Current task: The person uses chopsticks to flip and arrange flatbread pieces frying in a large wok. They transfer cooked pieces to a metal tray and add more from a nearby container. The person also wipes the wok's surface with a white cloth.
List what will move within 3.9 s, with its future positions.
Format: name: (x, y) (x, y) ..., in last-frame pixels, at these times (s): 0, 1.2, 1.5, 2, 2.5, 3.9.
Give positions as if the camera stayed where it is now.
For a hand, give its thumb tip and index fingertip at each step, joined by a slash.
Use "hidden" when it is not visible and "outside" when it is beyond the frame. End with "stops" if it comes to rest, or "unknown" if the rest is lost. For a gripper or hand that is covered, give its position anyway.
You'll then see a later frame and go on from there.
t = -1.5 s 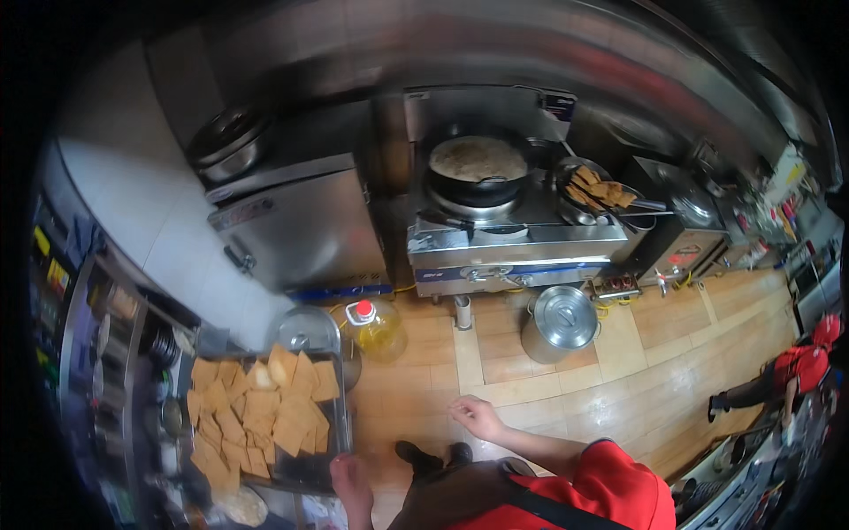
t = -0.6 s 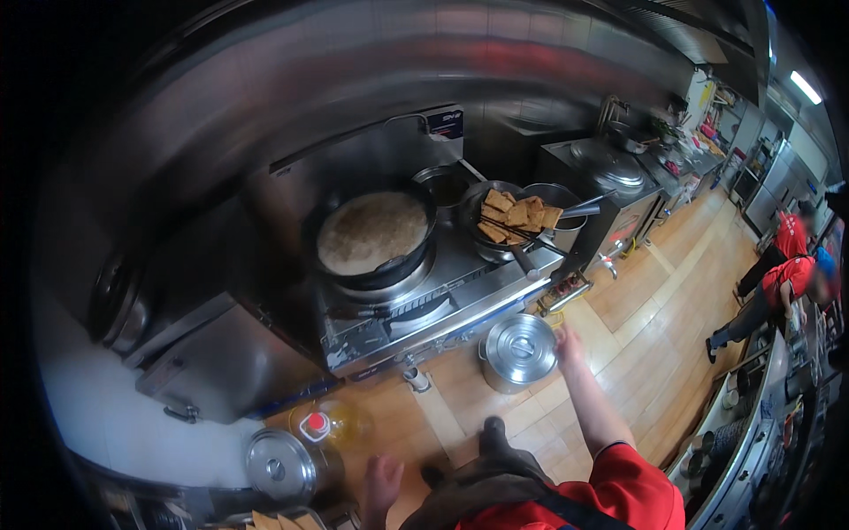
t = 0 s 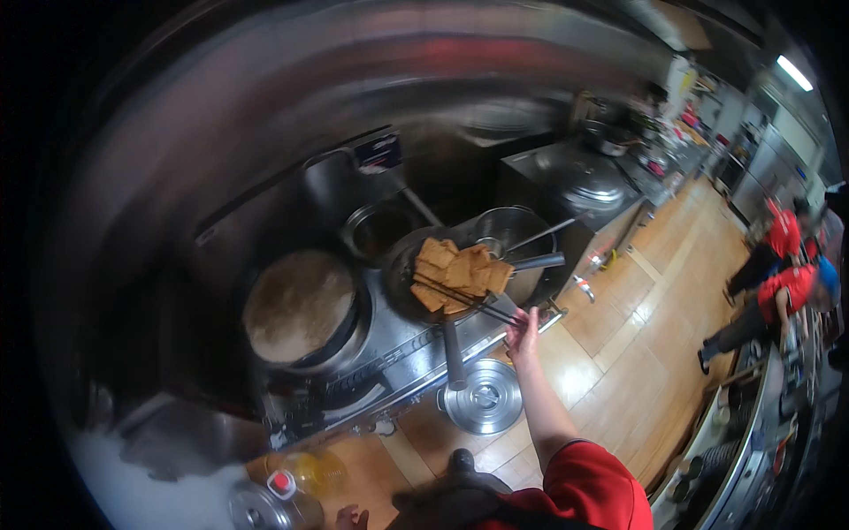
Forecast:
long dark chopsticks: (467, 299) (350, 276) (326, 271) (317, 310) (345, 253) (284, 348)
left hand: (366, 512)/(358, 508) (350, 522)/(348, 516) outside/(344, 526) (358, 521)/(350, 518) (359, 528)/(352, 526) (369, 527)/(361, 526)
right hand: (535, 307)/(519, 310) (323, 253)/(327, 249) (324, 257)/(332, 253) (315, 290)/(317, 296) (340, 245)/(347, 245) (288, 355)/(285, 351)

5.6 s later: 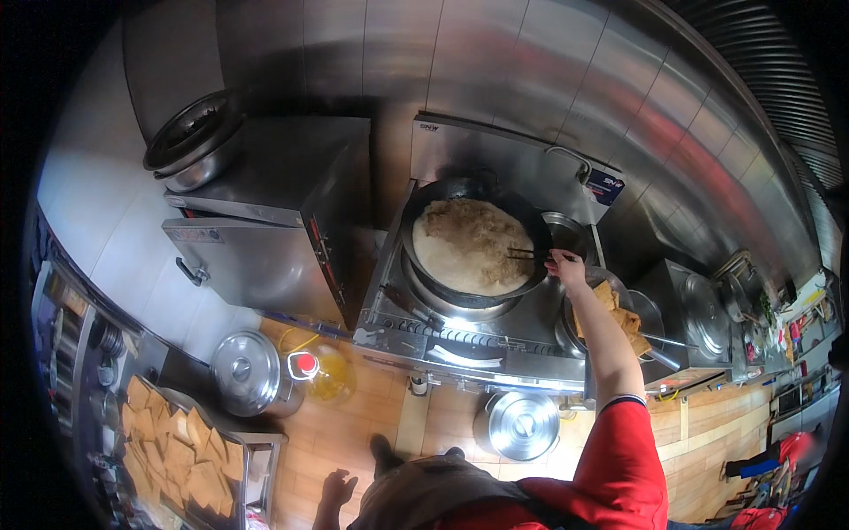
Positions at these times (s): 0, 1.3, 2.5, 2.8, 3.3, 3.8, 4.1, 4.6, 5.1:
long dark chopsticks: (537, 254) (527, 240) (494, 285) (461, 259) (479, 221) (529, 249) (518, 262) (542, 248) (519, 241)
right hand: (555, 249)/(549, 250) (540, 233)/(538, 235) (507, 290)/(502, 284) (470, 264)/(466, 259) (503, 219)/(502, 218) (542, 243)/(539, 244) (540, 252)/(535, 254) (573, 243)/(567, 243) (533, 234)/(532, 236)

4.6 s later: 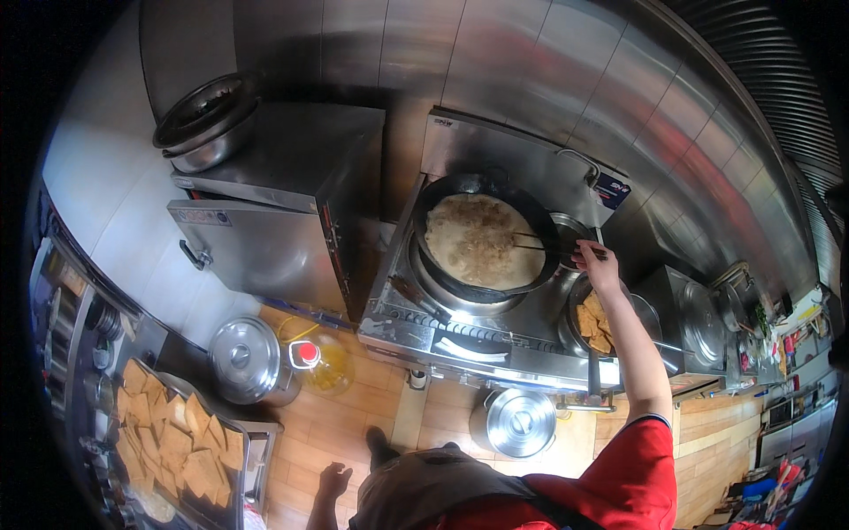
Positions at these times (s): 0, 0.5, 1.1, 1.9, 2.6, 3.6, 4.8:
long dark chopsticks: (552, 246) (528, 240) (520, 252) (473, 255) (529, 247) (541, 269) (526, 252)
right hand: (582, 243)/(576, 243) (541, 233)/(540, 235) (538, 240)/(535, 244) (487, 265)/(485, 259) (552, 253)/(550, 251) (560, 263)/(555, 265) (546, 244)/(540, 246)

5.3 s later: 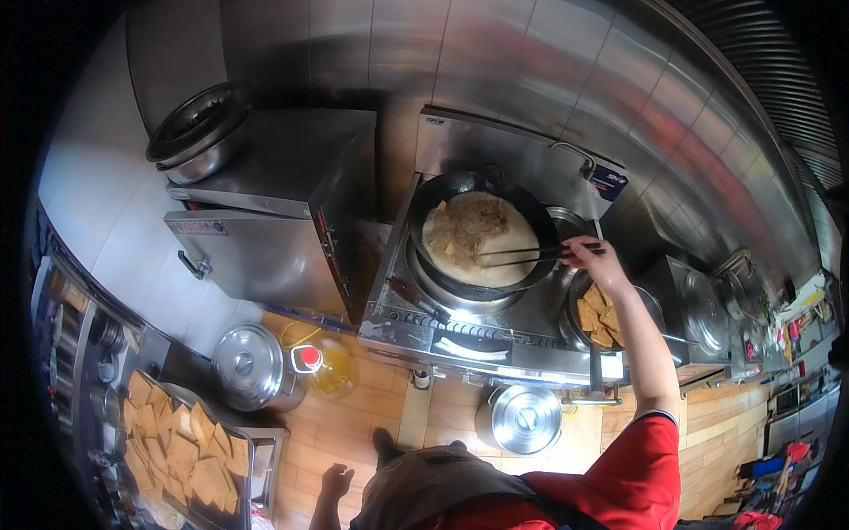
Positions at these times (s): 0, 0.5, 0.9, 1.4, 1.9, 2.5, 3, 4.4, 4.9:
long dark chopsticks: (532, 253) (531, 233) (520, 237) (534, 258) (474, 277) (555, 264) (518, 245) (489, 237) (481, 224)
right hand: (576, 242)/(567, 243) (547, 226)/(545, 229) (537, 230)/(532, 231) (559, 248)/(553, 250) (491, 298)/(488, 289) (571, 277)/(571, 270) (536, 240)/(532, 240) (510, 243)/(508, 239) (493, 231)/(493, 226)

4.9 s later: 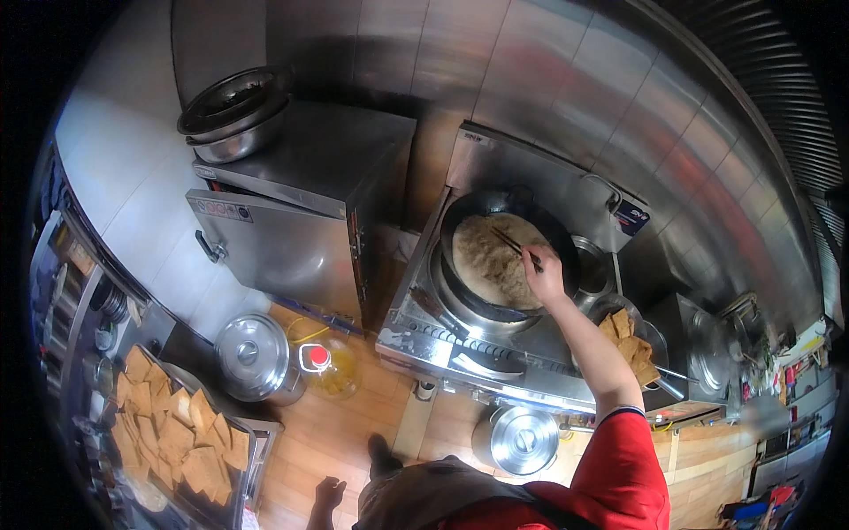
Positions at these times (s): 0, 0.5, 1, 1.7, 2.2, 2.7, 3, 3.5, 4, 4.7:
long dark chopsticks: (515, 246) (525, 253) (571, 283) (625, 316) (551, 306) (520, 291) (582, 272) (545, 255) (537, 271) (511, 301)
left hand: (345, 482)/(337, 480) (344, 479)/(337, 477) (339, 499)/(335, 500) (324, 489)/(321, 488) (322, 489)/(317, 485) (322, 491)/(323, 496) (326, 490)/(325, 496) (332, 503)/(333, 509) (332, 490)/(332, 494) (330, 481)/(331, 487)
right hand: (526, 255)/(525, 250) (530, 264)/(529, 256) (584, 277)/(583, 277) (607, 301)/(599, 299) (572, 297)/(569, 298) (548, 284)/(543, 283) (589, 267)/(587, 262) (560, 255)/(557, 256) (556, 268)/(550, 268) (527, 317)/(523, 309)

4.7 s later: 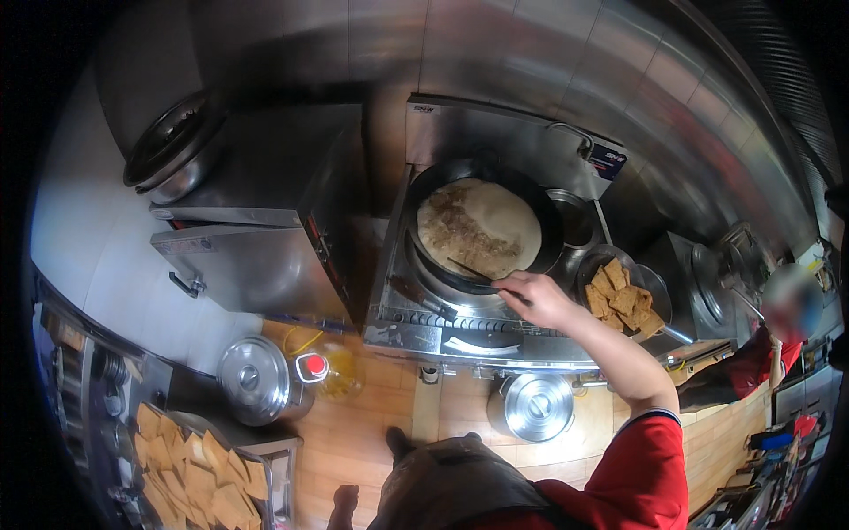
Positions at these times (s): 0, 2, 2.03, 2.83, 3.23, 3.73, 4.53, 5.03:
long dark chopsticks: (486, 280) (673, 346) (675, 346) (551, 411) outside outside (338, 438) (697, 369)
perforated metal strainer with handle: (609, 285) (607, 290) (608, 289) (339, 391) outside outside (187, 430) (622, 302)
small batch of fried flatbread pieces: (621, 299) (636, 305) (638, 303) (368, 451) outside outside hidden hidden
left hand: (355, 487)/(357, 493) (611, 368)/(607, 370) (611, 368)/(607, 370) outside outside outside outside (597, 398)/(596, 397)
right hand: (507, 294)/(500, 285) (682, 391)/(681, 380) (684, 391)/(682, 380) (591, 421)/(575, 407) outside outside (456, 495)/(436, 474) (706, 425)/(703, 410)

